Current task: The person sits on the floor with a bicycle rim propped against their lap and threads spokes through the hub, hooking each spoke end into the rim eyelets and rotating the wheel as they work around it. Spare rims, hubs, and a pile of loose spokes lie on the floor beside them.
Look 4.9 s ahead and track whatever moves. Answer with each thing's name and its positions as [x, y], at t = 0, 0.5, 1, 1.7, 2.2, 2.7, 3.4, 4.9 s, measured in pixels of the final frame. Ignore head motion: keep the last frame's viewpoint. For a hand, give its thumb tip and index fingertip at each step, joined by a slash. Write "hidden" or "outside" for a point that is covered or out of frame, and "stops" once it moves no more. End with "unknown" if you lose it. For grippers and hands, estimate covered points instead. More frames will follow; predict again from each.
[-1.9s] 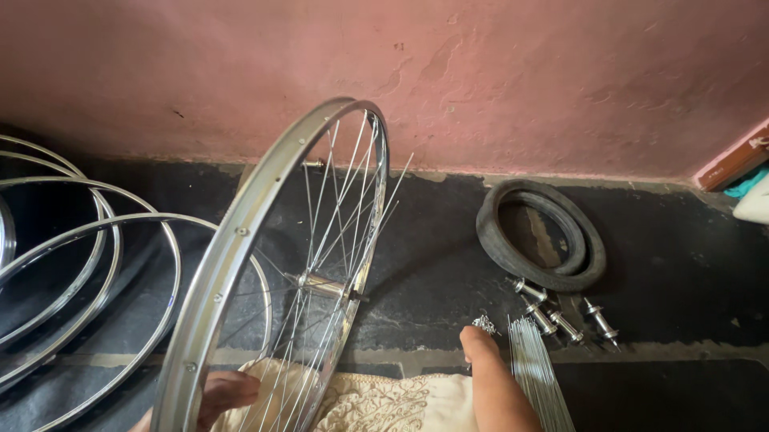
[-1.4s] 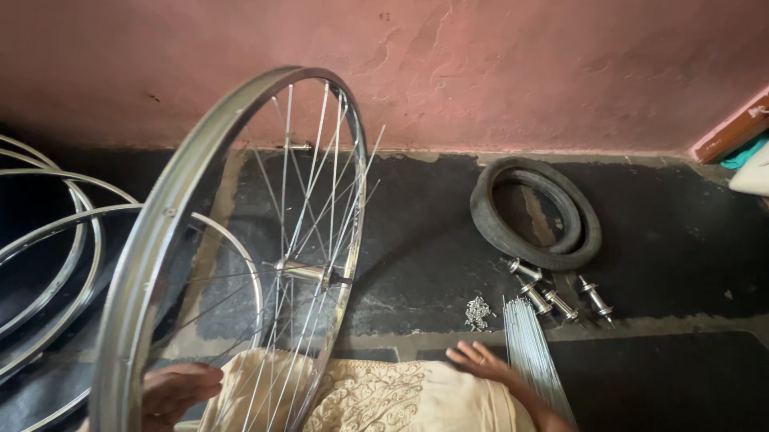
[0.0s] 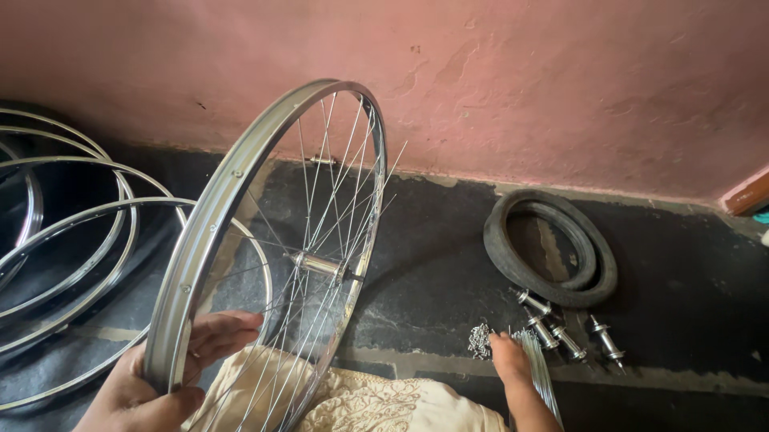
silver spoked bicycle wheel: [316, 264] [314, 264] [313, 275] [311, 300] [317, 297] [308, 296] [304, 300] [300, 305]
left hand: [190, 398]/[225, 309] [180, 399]/[230, 307] [275, 368]/[295, 320] [330, 390]/[364, 373] [352, 386]/[362, 391] [354, 381]/[363, 383] [347, 387]/[359, 387] [348, 390]/[374, 389]
right hand: [495, 335]/[496, 335] [497, 334]/[501, 334] [442, 386]/[437, 383] outside outside outside outside/[355, 425] outside/[343, 423]

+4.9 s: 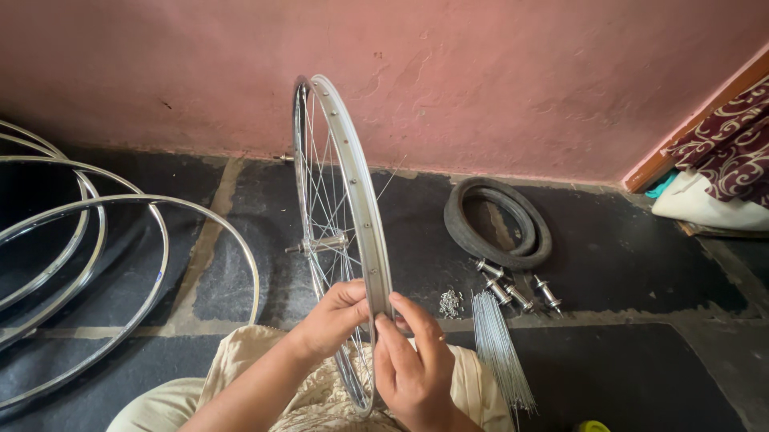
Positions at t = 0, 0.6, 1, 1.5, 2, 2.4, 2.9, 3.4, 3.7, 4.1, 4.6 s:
silver spoked bicycle wheel: [333, 242] [329, 242] [329, 243] [328, 243] [329, 242] [328, 241] [324, 241] [323, 241] [318, 238] [300, 238] [287, 231]
left hand: [375, 306]/[392, 309] [369, 309]/[384, 313] [367, 323]/[377, 317] [363, 314]/[375, 325] [369, 312]/[378, 326] [365, 316]/[378, 312] [360, 312]/[373, 316] [360, 309]/[374, 323] [321, 328]/[334, 292] [240, 348]/[249, 289] [177, 334]/[189, 283]
right hand: [382, 331]/[383, 316] [379, 360]/[381, 337] outside outside [354, 411]/[366, 375] [358, 400]/[356, 373] [354, 399]/[348, 377] [351, 401]/[344, 379] [319, 388]/[315, 363] [283, 428]/[266, 402] [376, 244]/[384, 235]

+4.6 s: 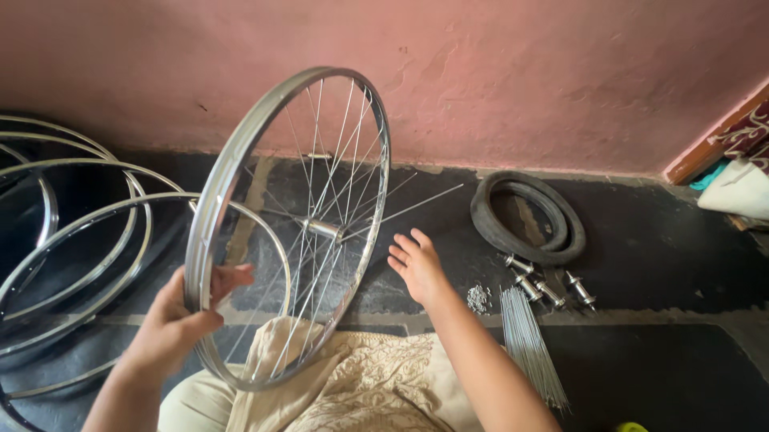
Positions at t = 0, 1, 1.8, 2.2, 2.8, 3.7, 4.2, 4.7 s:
silver spoked bicycle wheel: [317, 228] [343, 242] [342, 240] [326, 239] [330, 247] [345, 220] stops
left hand: [216, 325]/[227, 277] [282, 354]/[292, 296] [281, 371]/[292, 324] [283, 357]/[261, 311] [279, 368]/[292, 312] [273, 330]/[285, 287] [249, 332]/[265, 285] [268, 325]/[284, 270]
right hand: [403, 241]/[410, 232] [314, 263]/[289, 246] [341, 243]/[334, 237] [326, 253]/[325, 246] [302, 304]/[297, 298] [495, 279]/[496, 274] [487, 278]/[488, 285] [489, 286]/[493, 284]

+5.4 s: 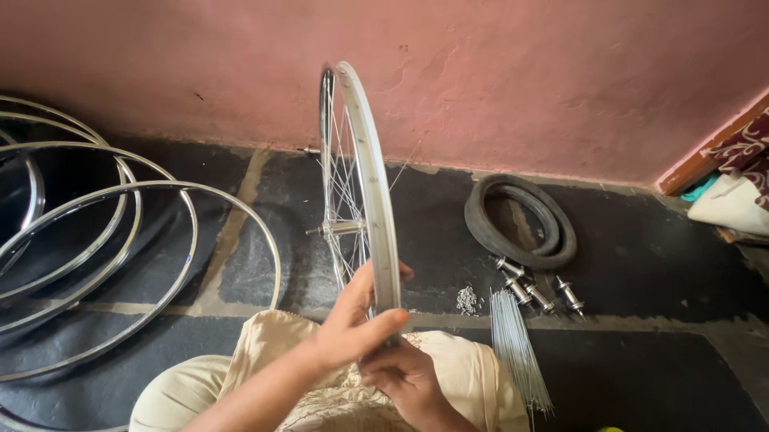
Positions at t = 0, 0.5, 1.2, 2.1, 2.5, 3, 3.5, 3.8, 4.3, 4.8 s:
left hand: [393, 310]/[401, 268] [388, 290]/[392, 285] [387, 287]/[392, 291] [394, 286]/[400, 284] [391, 290]/[398, 287] [386, 290]/[393, 289] [384, 302]/[393, 294] [389, 293]/[400, 298] [389, 297]/[400, 302] [383, 301]/[394, 303]
right hand: [364, 378]/[367, 371] [370, 390]/[370, 382] [424, 371]/[421, 361] [402, 294]/[407, 287] [400, 295]/[404, 286] [396, 299]/[397, 289] [393, 322]/[392, 304] [399, 330]/[396, 307] [389, 364]/[425, 338] [380, 369]/[425, 337]

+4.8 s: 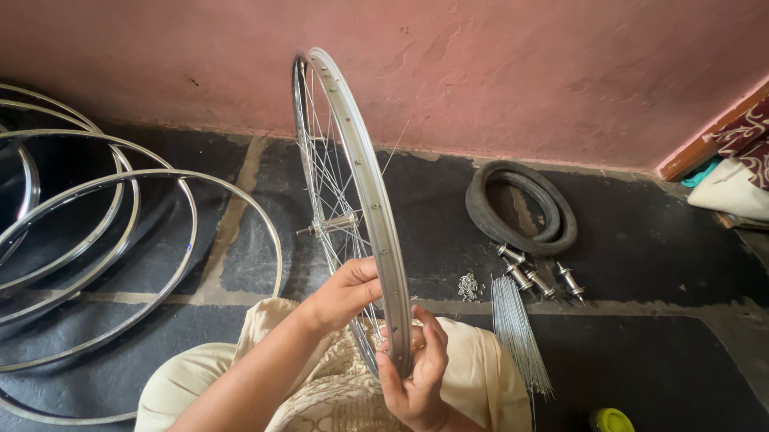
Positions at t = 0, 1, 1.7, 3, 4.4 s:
silver spoked bicycle wheel: [342, 221] [303, 215] [305, 213] [319, 216] [335, 208]
left hand: [386, 286]/[397, 288] [259, 311]/[261, 262] [229, 311]/[236, 262] [271, 350]/[274, 308] [282, 318]/[294, 250]
right hand: [384, 354]/[429, 322] [328, 337]/[336, 291] [356, 178]/[358, 164] [325, 215]/[319, 211] [482, 284]/[482, 269]

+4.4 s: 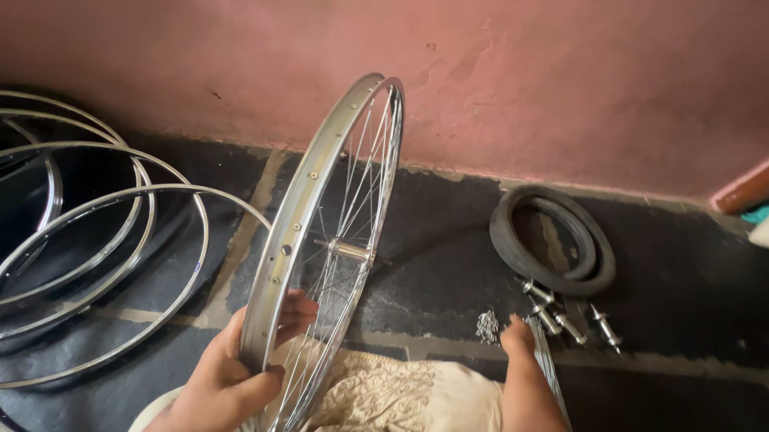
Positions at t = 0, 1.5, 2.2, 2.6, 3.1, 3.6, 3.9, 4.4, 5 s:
silver spoked bicycle wheel: [342, 250] [357, 265] [372, 275] [359, 278] [360, 279] [359, 285] [355, 283] [346, 281] [346, 278]
left hand: [272, 378]/[293, 297] [394, 370]/[407, 324] [415, 351]/[417, 352] [404, 349]/[409, 352] [411, 343]/[419, 341] [412, 346]/[419, 342] [407, 344]/[415, 342] [390, 352]/[403, 344] [385, 349]/[401, 350]
right hand: [506, 322]/[507, 304] outside outside outside [437, 382]/[438, 371] [418, 376]/[422, 365] [413, 379]/[415, 370] [400, 393]/[395, 375] [386, 422]/[408, 392]

